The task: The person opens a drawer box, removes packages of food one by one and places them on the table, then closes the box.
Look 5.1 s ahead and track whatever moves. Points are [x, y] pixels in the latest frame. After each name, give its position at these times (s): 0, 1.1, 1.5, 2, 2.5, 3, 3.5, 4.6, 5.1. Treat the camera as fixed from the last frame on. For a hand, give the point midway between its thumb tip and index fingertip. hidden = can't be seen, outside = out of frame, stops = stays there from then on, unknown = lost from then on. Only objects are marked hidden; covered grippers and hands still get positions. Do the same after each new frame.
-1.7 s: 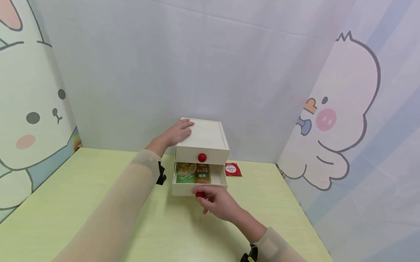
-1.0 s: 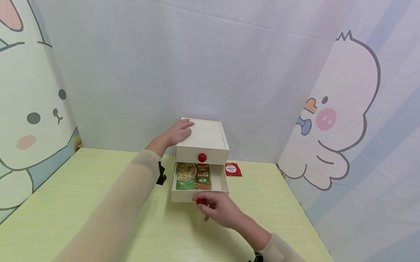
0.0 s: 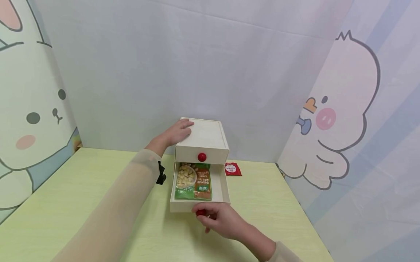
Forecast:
right hand: [193, 221] [194, 229] [193, 231] [193, 232] [193, 233] [201, 230] [196, 196] [194, 191] [193, 192]

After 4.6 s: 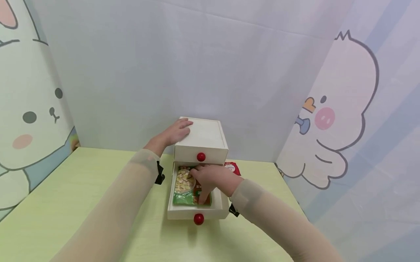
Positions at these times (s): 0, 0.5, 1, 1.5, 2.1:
right hand: [193, 191] [192, 192] [192, 192] [197, 193] [204, 186]

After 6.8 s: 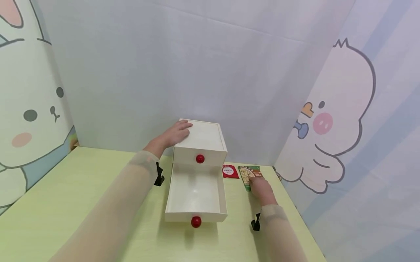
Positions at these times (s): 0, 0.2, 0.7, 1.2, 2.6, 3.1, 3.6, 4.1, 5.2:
right hand: [251, 183] [250, 181] [249, 179] [248, 180] [224, 192] [210, 211] [195, 232] [193, 230] [191, 222]

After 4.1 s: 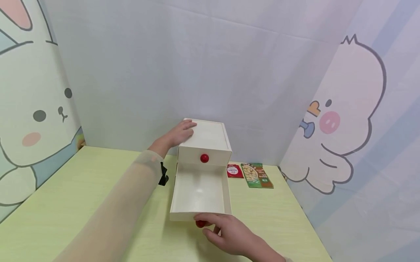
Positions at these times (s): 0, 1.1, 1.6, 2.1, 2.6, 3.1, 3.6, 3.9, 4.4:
white middle drawer with red knob: [201, 199] [200, 195] [200, 192] [200, 190] [200, 187] [200, 183] [200, 179] [200, 177] [200, 174]
right hand: [197, 230] [195, 221] [195, 217] [196, 211] [196, 205] [195, 198] [196, 192] [196, 188] [196, 182]

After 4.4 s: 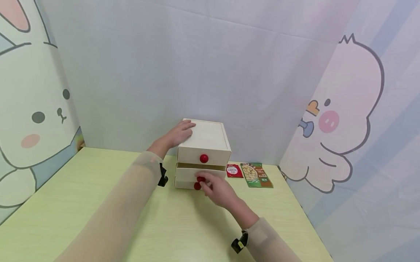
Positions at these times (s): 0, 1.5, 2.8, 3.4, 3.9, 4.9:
right hand: [197, 183] [194, 190] [193, 191] [194, 191] [194, 190] [194, 196]

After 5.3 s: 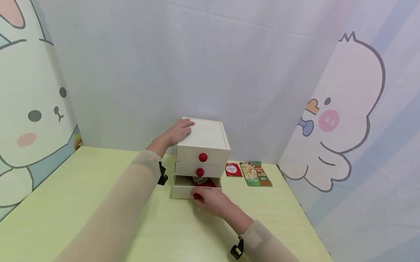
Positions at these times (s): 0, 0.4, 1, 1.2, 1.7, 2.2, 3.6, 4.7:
white bottom drawer with red knob: [196, 188] [196, 191] [196, 193] [196, 194] [196, 196] [196, 199] [197, 204] [197, 208]
right hand: [193, 202] [193, 207] [193, 210] [193, 211] [192, 216] [192, 224] [191, 235] [191, 244]

